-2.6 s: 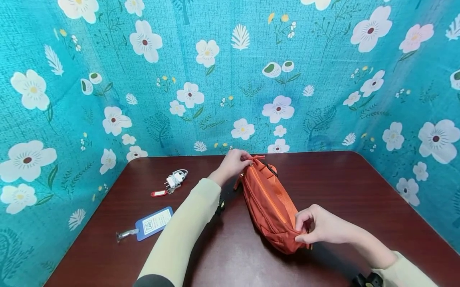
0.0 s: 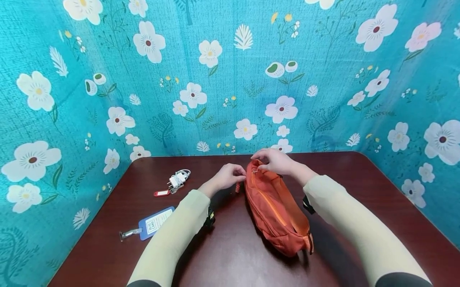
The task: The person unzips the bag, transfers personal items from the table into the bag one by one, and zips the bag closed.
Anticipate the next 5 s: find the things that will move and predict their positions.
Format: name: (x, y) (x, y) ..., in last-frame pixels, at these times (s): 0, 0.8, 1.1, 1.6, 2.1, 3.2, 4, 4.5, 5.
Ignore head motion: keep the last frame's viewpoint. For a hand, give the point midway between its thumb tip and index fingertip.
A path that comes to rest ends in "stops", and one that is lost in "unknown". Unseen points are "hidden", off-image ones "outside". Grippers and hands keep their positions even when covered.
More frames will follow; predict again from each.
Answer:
left hand: (250, 178) (253, 175) (256, 172) (258, 176) (264, 186) (277, 232) (264, 204) (264, 197) (262, 187)
right hand: (258, 164) (261, 164) (266, 163) (269, 163) stops

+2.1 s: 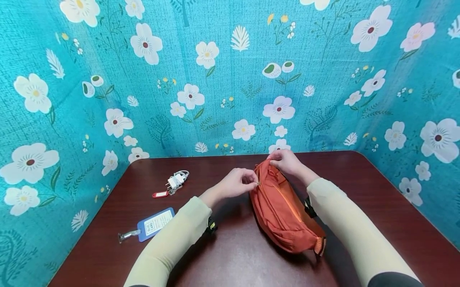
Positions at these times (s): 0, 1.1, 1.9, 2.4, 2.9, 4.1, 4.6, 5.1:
left hand: (262, 186) (275, 231) (262, 203) (262, 196) (259, 187) (259, 190) (258, 191) (249, 195)
right hand: (272, 162) (270, 162) (269, 163) (269, 163) (270, 163) (262, 177) (262, 180) (273, 176)

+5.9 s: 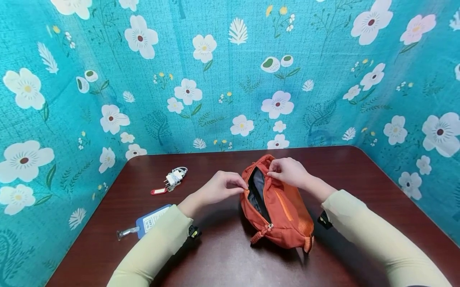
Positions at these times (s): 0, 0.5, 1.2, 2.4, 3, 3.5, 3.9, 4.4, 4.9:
white charger with coiled cable: (175, 176) (175, 176) (175, 176) (175, 176) (175, 176) (175, 174) (176, 175) (179, 175) (195, 171)
left hand: (250, 191) (250, 191) (239, 195) (197, 173) (182, 169) (179, 175) (181, 176) (184, 176) (199, 171)
right hand: (273, 174) (266, 188) (276, 188) (272, 187) stops

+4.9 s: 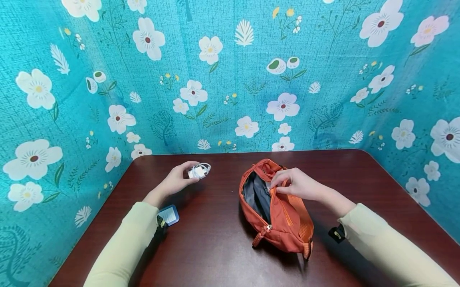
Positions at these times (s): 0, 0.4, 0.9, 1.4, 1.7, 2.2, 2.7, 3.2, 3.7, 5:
white charger with coiled cable: (199, 171) (217, 171) (241, 174) (250, 184) (252, 191) (251, 196) (253, 201) stops
left hand: (203, 172) (221, 171) (243, 174) (254, 183) (257, 191) (256, 196) (257, 201) (255, 189) (252, 186) (244, 173)
right hand: (276, 191) (276, 190) (275, 190) (275, 190) (275, 190) (275, 184) (274, 183) (275, 183) (274, 184) (281, 178)

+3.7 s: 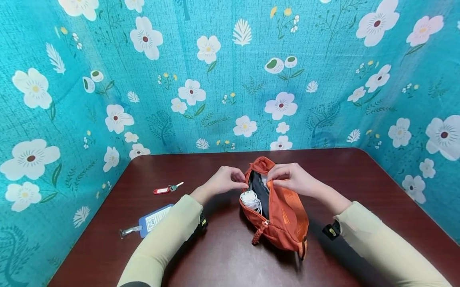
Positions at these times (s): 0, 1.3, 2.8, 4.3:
left hand: (250, 185) (242, 172) (210, 178) (173, 188)
right hand: (273, 183) (280, 177) (269, 180) (270, 182)

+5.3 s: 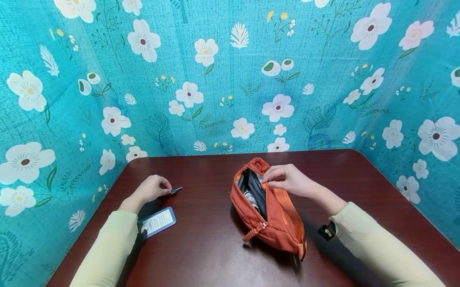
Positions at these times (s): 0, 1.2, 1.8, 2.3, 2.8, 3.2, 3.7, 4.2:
key with red tag: (172, 191) (210, 183) (234, 180) (243, 181) (249, 184) hidden hidden hidden
left hand: (174, 191) (213, 178) (239, 173) (253, 174) (256, 177) (254, 190) (252, 189) (227, 193)

